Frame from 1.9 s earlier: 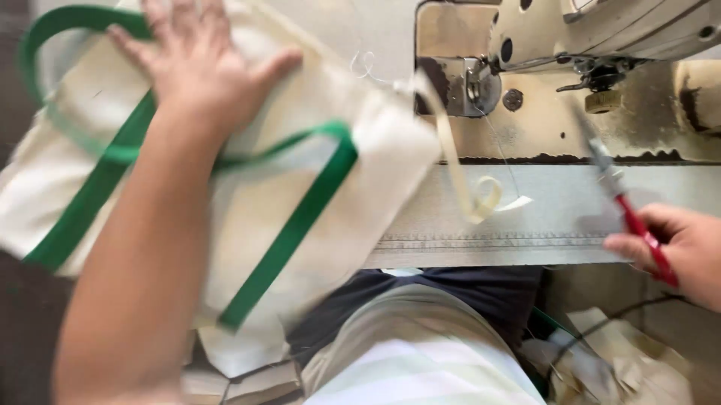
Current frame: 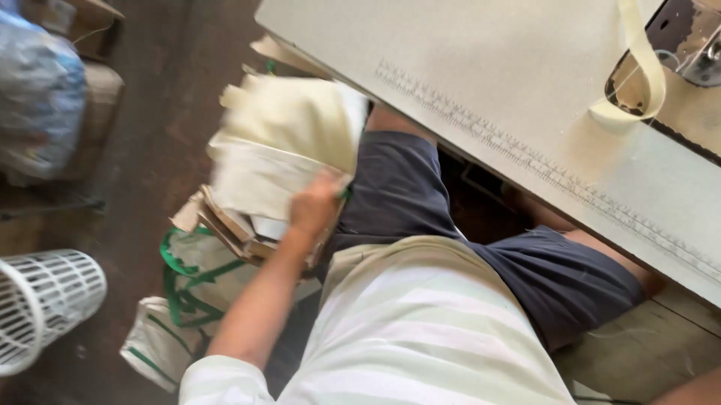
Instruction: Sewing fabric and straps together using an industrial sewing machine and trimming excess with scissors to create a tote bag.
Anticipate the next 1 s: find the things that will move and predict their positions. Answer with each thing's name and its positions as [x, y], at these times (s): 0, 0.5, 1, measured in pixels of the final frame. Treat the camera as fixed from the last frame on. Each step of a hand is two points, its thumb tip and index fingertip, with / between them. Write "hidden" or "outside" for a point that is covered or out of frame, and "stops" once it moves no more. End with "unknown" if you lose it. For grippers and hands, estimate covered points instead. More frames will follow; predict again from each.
cream tote bag with green straps: [287, 146] [136, 188] [212, 275]
left hand: [331, 189]/[335, 175] [118, 247]/[116, 229] [300, 285]/[297, 302]

